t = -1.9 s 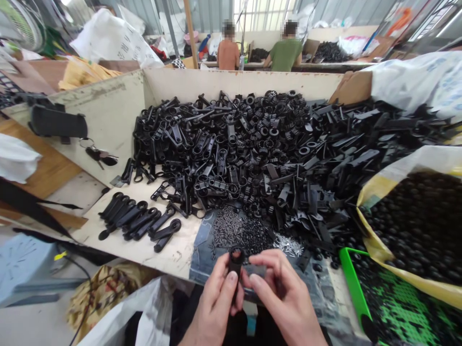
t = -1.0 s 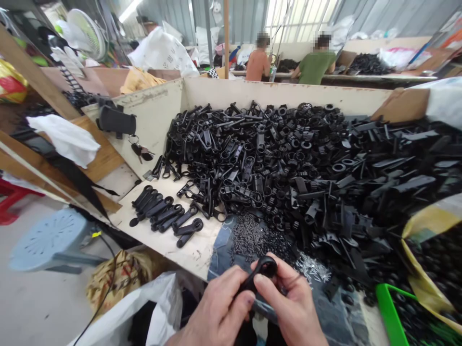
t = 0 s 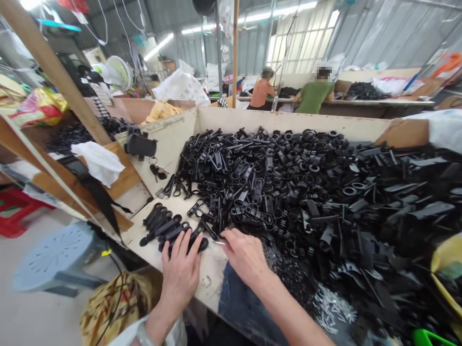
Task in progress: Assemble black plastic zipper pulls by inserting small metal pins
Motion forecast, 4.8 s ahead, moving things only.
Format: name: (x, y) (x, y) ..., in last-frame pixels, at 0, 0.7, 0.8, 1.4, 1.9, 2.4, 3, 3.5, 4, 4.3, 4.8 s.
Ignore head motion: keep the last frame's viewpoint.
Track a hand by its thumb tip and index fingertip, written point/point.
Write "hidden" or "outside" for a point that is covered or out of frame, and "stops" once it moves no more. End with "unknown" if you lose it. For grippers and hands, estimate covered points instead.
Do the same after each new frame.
black plastic zipper pull: hidden (252, 301) (282, 323) (280, 316) (251, 311) (256, 301) (277, 320) (276, 328) outside (271, 340) (271, 342)
thin metal pick tool: (220, 243) (284, 258) (296, 260) (381, 279) (331, 319) (329, 307) hidden hidden outside (317, 330) (305, 324)
left hand: (195, 252)/(201, 233) (237, 265)/(240, 257) (277, 299)/(278, 296) (291, 291)/(289, 289) (269, 294)/(263, 293) (269, 309)/(265, 286) (285, 338)/(293, 326) (285, 336)/(284, 322) outside/(297, 336) outside/(279, 322) outside/(281, 326)
right hand: (225, 241)/(220, 238) (275, 293)/(267, 295) (288, 319)/(278, 318) (386, 287)/(379, 278) (316, 302)/(309, 305) (318, 300)/(307, 286) (301, 323)/(285, 308) (298, 328)/(278, 319) (290, 342)/(278, 327) (284, 327)/(274, 318) (279, 322)/(265, 316)

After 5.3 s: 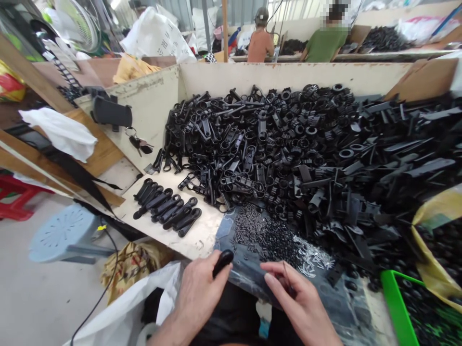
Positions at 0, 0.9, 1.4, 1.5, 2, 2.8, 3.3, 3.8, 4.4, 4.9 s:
black plastic zipper pull: (222, 263) (221, 250) (225, 250) (229, 253) (238, 259) (253, 270) (256, 269) (259, 267) (249, 260) (250, 260)
thin metal pick tool: (287, 277) (241, 249) (258, 255) (264, 256) (276, 265) (298, 285) (285, 282) (289, 281) (283, 278) (263, 269)
left hand: (228, 265)/(228, 269) (221, 249)/(224, 250) (240, 246)/(238, 257) (246, 249)/(242, 259) (258, 258)/(250, 268) (272, 266)/(255, 277) (264, 295)/(254, 262) (265, 279)/(269, 274) (260, 254)/(260, 263) (260, 256)/(259, 264)
right hand: (266, 276)/(259, 270) (241, 247)/(237, 252) (249, 249)/(244, 257) (252, 252)/(247, 262) (258, 256)/(253, 265) (277, 274)/(270, 267) (269, 272)/(262, 267) (268, 268)/(263, 273) (276, 277)/(262, 259) (271, 276)/(256, 278)

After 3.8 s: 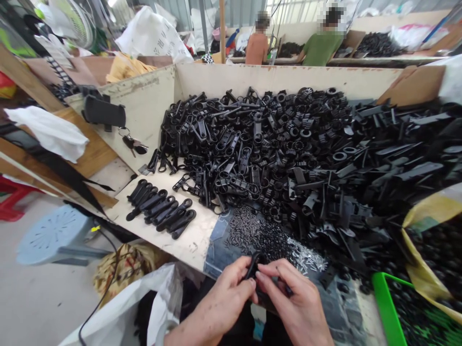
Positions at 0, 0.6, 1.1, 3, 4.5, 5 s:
black plastic zipper pull: (252, 270) (243, 262) (244, 263) (218, 245) (250, 249) (247, 251)
thin metal pick tool: (282, 284) (276, 281) (257, 272) hidden hidden hidden
left hand: (257, 282)/(263, 277) (254, 257)/(254, 266) (254, 259)/(253, 266) (232, 249)/(228, 241) (249, 247)/(250, 234) (258, 251)/(257, 244)
right hand: (261, 271)/(256, 276) (269, 280)/(256, 261) (265, 279)/(249, 280) unknown

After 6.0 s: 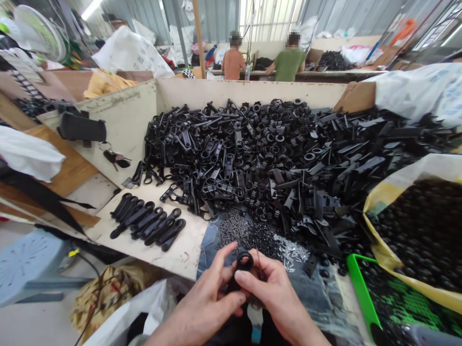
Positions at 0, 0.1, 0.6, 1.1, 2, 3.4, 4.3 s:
black plastic zipper pull: (241, 270) (242, 272) (136, 211) hidden hidden hidden hidden
black plastic zipper pull: hidden hidden hidden (214, 257) (235, 271) (247, 274) (238, 283)
left hand: (241, 287)/(236, 246) (239, 282)/(238, 259) (137, 219)/(134, 206) (186, 225)/(202, 225) (242, 254)/(250, 249) (251, 273)/(251, 262) (249, 295)/(251, 276)
right hand: (235, 272)/(239, 277) (233, 268)/(238, 277) (243, 207)/(240, 201) (227, 265)/(210, 255) (268, 245)/(259, 244) (259, 274)/(256, 264) (245, 269)/(234, 264)

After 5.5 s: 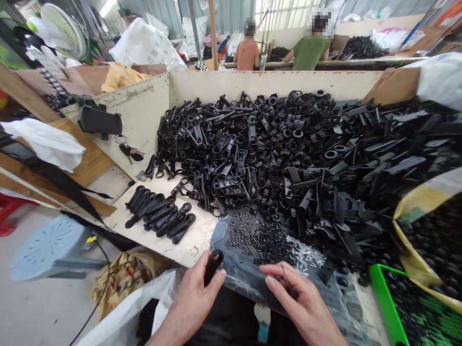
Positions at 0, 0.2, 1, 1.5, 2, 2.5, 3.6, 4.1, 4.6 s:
black plastic zipper pull: (213, 267) (228, 256) (228, 263) (237, 266) (237, 266) (249, 285) (251, 277) (250, 277) (247, 269)
thin metal pick tool: (286, 282) (284, 278) (289, 274) (282, 264) (284, 275) (294, 280) hidden hidden hidden
left hand: (228, 268)/(225, 269) (229, 255)/(230, 257) (247, 258)/(244, 268) (258, 262)/(251, 273) (259, 264)/(253, 273) (266, 279)/(262, 281) (259, 291)/(259, 276) (255, 290)/(261, 287) (255, 267)/(258, 265)
right hand: (266, 276)/(258, 268) (270, 272)/(262, 274) (271, 261)/(265, 268) (261, 264)/(253, 269) (261, 266)/(257, 271) (270, 272)/(267, 272) (263, 282)/(255, 284) (262, 284)/(254, 286) (263, 286)/(249, 275)

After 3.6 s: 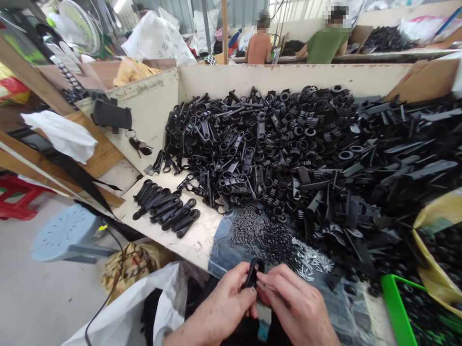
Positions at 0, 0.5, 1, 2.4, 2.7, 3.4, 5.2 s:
black plastic zipper pull: (253, 276) (252, 275) (249, 267) (247, 264) (245, 264) (245, 263) hidden
thin metal pick tool: hidden hidden hidden (256, 272) (254, 271) (261, 287) (344, 285)
left hand: (260, 291)/(262, 276) (256, 289)/(263, 287) (258, 266)/(261, 264) (254, 262)/(257, 264) (252, 262)/(253, 270) (247, 265)/(247, 250) unknown
right hand: (265, 282)/(256, 283) (264, 284)/(256, 285) (265, 286)/(251, 274) (268, 283)/(250, 278) (268, 285)/(249, 271) (275, 304)/(258, 290) (336, 284)/(322, 266)

